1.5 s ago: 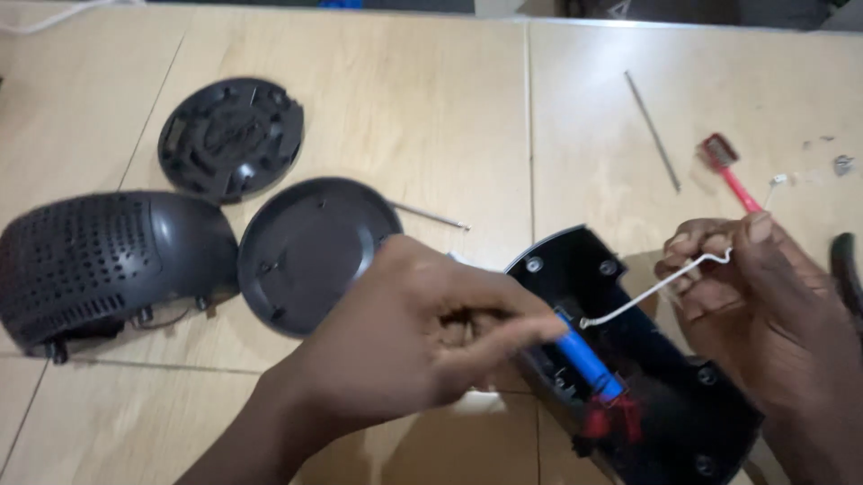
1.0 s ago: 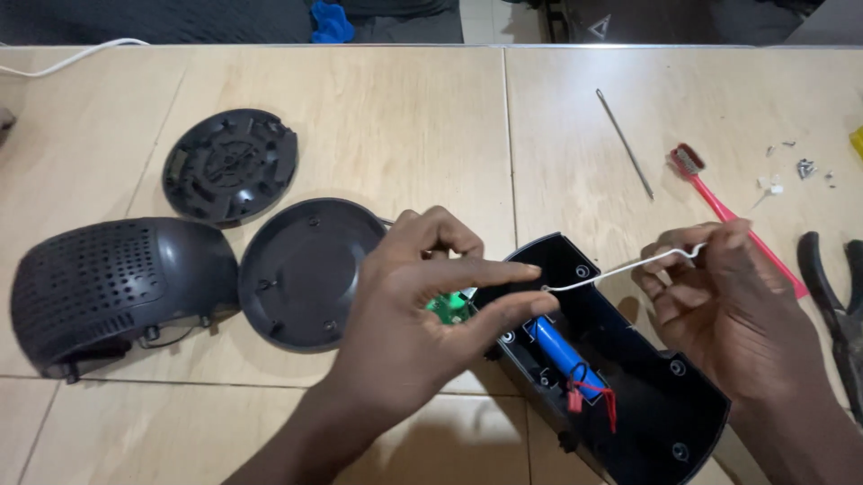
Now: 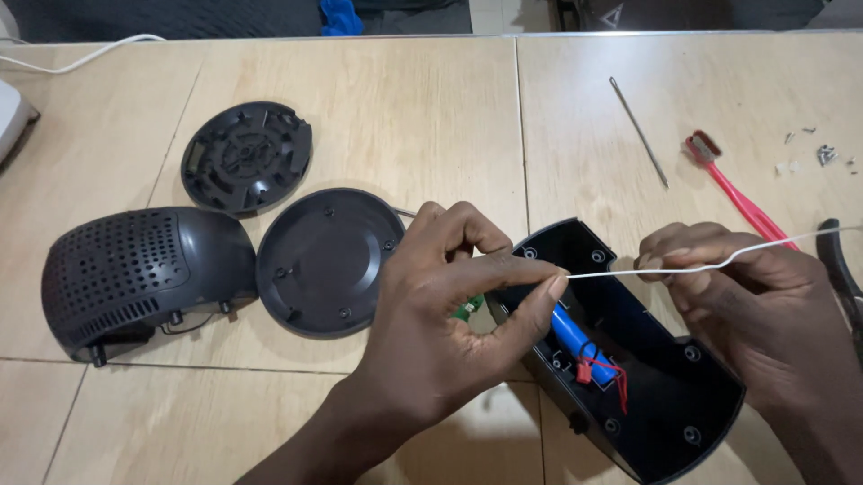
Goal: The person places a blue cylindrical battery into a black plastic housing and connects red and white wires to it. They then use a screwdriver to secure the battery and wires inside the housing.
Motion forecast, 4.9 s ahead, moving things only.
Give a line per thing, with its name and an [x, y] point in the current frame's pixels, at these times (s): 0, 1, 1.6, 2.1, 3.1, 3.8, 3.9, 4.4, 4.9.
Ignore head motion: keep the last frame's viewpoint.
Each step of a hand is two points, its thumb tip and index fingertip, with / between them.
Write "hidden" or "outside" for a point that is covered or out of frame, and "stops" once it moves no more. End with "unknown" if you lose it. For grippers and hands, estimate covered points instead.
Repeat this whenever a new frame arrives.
black plastic housing with blue battery: [618, 353] [618, 353] [618, 353] [618, 353] [617, 304] [614, 313] [612, 306] stops
white wire: [701, 267] [690, 257] [686, 261] [679, 263] [698, 254] [716, 273] stops
left hand: [558, 284]/[562, 267] [555, 288]/[557, 275] [551, 283]/[553, 268] [551, 282]/[535, 262] [521, 291]/[548, 184] [544, 323]/[585, 275] [537, 312]/[579, 263] [520, 332]/[561, 308] [526, 332]/[567, 298]
right hand: [673, 276]/[667, 261] [687, 266]/[660, 273] [683, 273]/[673, 272] [699, 267]/[676, 259] [677, 258]/[674, 254] [675, 264]/[678, 265] [680, 267]/[680, 265] [672, 263]/[676, 261] [672, 258]/[673, 259]

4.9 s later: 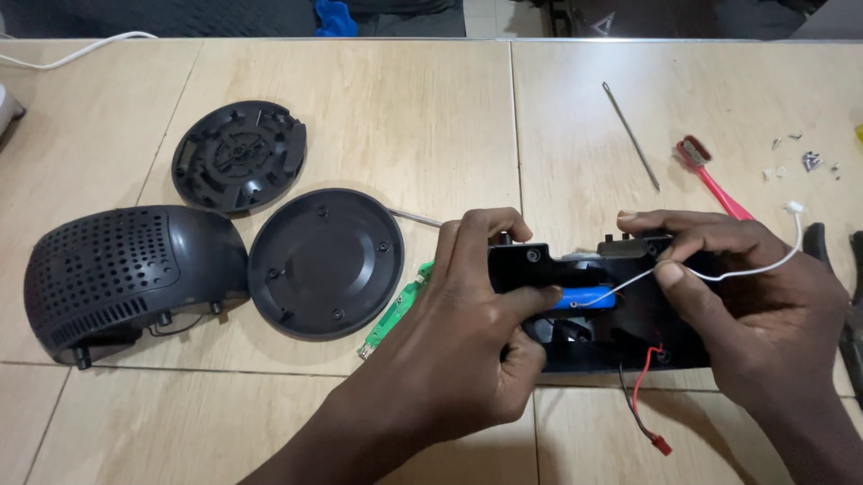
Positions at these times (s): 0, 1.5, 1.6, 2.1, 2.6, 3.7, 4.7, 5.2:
black plastic housing with blue battery: [600, 307] [589, 289] [589, 289] [589, 289] [569, 275] [508, 208] [508, 199] [507, 197]
white wire: [701, 275] [721, 249] [665, 203] [636, 203] stops
silver metal antenna rod: [415, 218] [457, 199] [464, 192] [621, 277] [670, 202] [585, 271] [575, 276] [563, 275]
left hand: [518, 334]/[559, 300] [451, 199]/[446, 202] [459, 194]/[462, 191] [549, 288]/[596, 257] [607, 355]/[590, 306] [515, 316]/[524, 249] [525, 280]/[532, 243] [522, 282]/[522, 238]
right hand: [662, 261]/[663, 262] [679, 225]/[671, 206] [668, 229]/[674, 198] [647, 293]/[669, 235] [689, 229]/[675, 229] [614, 310]/[605, 280] [612, 304]/[598, 312] [595, 307]/[580, 297]

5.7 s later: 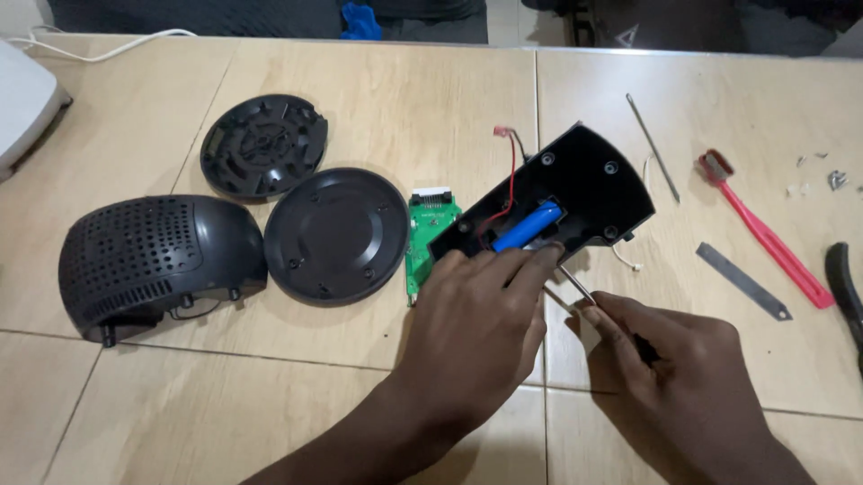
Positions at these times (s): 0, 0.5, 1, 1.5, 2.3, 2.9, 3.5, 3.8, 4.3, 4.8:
black plastic housing with blue battery: [546, 209] [544, 212] [547, 213] [550, 217] [551, 230] [549, 224] [545, 237] [544, 229] [539, 237] [570, 246]
silver metal antenna rod: [577, 284] [578, 285] [579, 288] [581, 292] [585, 306] [588, 325] [578, 320] [584, 305] [572, 320] [562, 280]
left hand: [542, 304]/[556, 249] [541, 304]/[555, 247] [550, 300]/[553, 244] [552, 307]/[553, 262] [550, 329]/[567, 264] [534, 304]/[558, 260] [553, 315]/[559, 277] [555, 301]/[572, 268] [526, 346]/[551, 273] [574, 330]/[586, 278]
right hand: [593, 320]/[586, 305] [593, 328]/[576, 339] [601, 310]/[563, 342] [602, 327]/[573, 349] [597, 331]/[619, 386] [605, 321]/[546, 340] [600, 358]/[586, 349] [606, 325]/[601, 370] [612, 364]/[580, 345] [600, 325]/[596, 349]

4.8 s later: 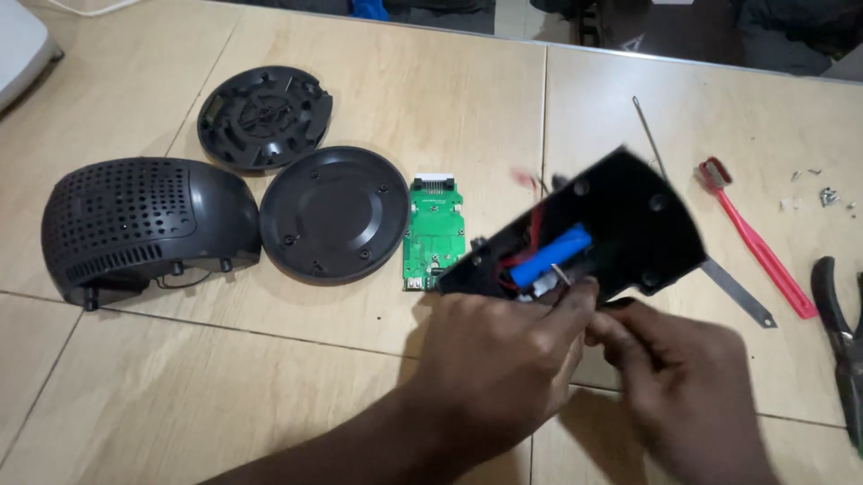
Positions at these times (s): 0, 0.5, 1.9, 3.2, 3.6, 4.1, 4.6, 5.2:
black plastic housing with blue battery: [580, 242] [581, 234] [558, 258] [564, 260] [574, 268] [567, 266] [553, 247] [560, 232]
silver metal antenna rod: [564, 278] [561, 269] [579, 268] [572, 271] [580, 282] [580, 281] [579, 257] [579, 242]
left hand: [577, 326]/[594, 275] [635, 329]/[595, 315] [515, 283]/[512, 210] [514, 274]/[522, 211] [524, 279]/[531, 229] [518, 278]/[523, 224] [509, 256]/[516, 203] [496, 225]/[485, 161]
right hand: [599, 325]/[593, 348] [597, 342]/[577, 322] [610, 277]/[623, 315] [624, 292]/[600, 288] [607, 295]/[637, 344] [652, 297]/[661, 334] [650, 275]/[651, 261] [628, 278]/[634, 256]

